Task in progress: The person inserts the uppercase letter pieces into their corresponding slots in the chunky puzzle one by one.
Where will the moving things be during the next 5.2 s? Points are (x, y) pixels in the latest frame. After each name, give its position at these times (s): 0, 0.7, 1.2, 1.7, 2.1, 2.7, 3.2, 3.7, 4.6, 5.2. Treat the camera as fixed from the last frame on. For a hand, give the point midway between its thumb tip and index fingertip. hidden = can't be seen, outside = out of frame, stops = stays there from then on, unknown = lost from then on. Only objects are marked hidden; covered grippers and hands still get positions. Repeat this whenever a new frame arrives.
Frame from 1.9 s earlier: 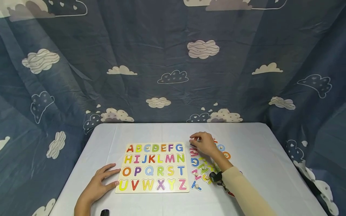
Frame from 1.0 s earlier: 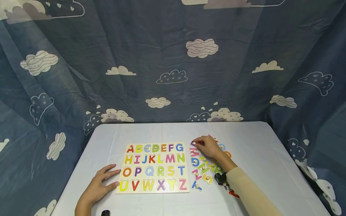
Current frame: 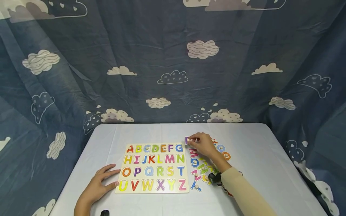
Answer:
purple letter F piece: (188, 140) (170, 143) (170, 147) stops
right hand: (193, 140) (176, 142) (175, 146) (176, 148) (177, 146) (204, 142) (217, 146) (214, 153) (199, 161) (197, 157)

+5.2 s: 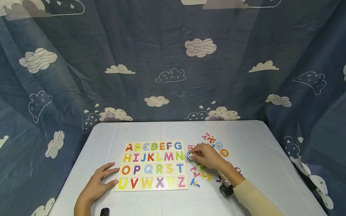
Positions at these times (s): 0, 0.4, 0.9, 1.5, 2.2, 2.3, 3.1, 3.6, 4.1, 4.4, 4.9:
blue letter G piece: (190, 155) (185, 147) (178, 144) stops
yellow letter H piece: (216, 157) (216, 157) (216, 157) (216, 157) (216, 157) (216, 157) (216, 157) (215, 157) (213, 150) (200, 149) (167, 147)
right hand: (195, 154) (190, 147) (183, 144) (182, 145) (187, 144) (191, 143) (220, 149) (221, 156) (218, 151) (205, 149) (174, 147)

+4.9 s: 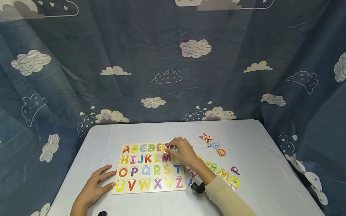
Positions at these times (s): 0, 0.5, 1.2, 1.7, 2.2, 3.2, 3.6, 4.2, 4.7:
yellow letter H piece: (164, 148) (141, 153) (124, 159) stops
pink letter I piece: (203, 136) (203, 136) (203, 136) (203, 136) (203, 136) (203, 136) (202, 137) (200, 134) (189, 137)
right hand: (171, 148) (147, 152) (133, 157) (130, 157) (139, 150) (207, 132) (207, 134) (205, 134) (192, 136)

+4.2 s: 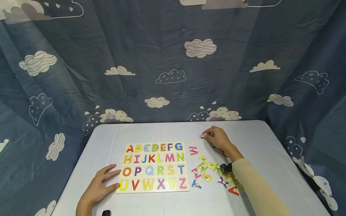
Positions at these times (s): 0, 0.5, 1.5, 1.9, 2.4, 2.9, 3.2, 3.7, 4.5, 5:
pink letter I piece: (204, 135) (192, 138) (147, 152) (138, 158) stops
right hand: (209, 134) (196, 137) (151, 152) (144, 156) (140, 157) (140, 157) (148, 151) (183, 137) (220, 140) (220, 143)

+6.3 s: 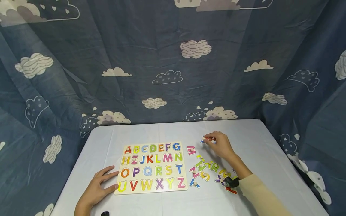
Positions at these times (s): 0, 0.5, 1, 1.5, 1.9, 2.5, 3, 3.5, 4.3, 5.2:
blue letter J piece: (203, 140) (182, 143) (161, 147) (144, 159) stops
right hand: (208, 138) (187, 141) (167, 146) (151, 154) (149, 157) (148, 158) (152, 154) (182, 137) (209, 133) (212, 136)

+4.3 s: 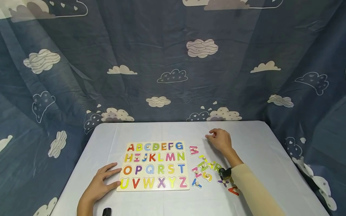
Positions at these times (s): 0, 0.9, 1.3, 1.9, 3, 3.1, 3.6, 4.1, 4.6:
red letter K piece: hidden (210, 139) (197, 137) (168, 145) (152, 157) stops
right hand: (213, 134) (216, 137) (201, 135) (173, 145) (156, 156) (156, 156) (168, 150) (204, 147) (213, 153)

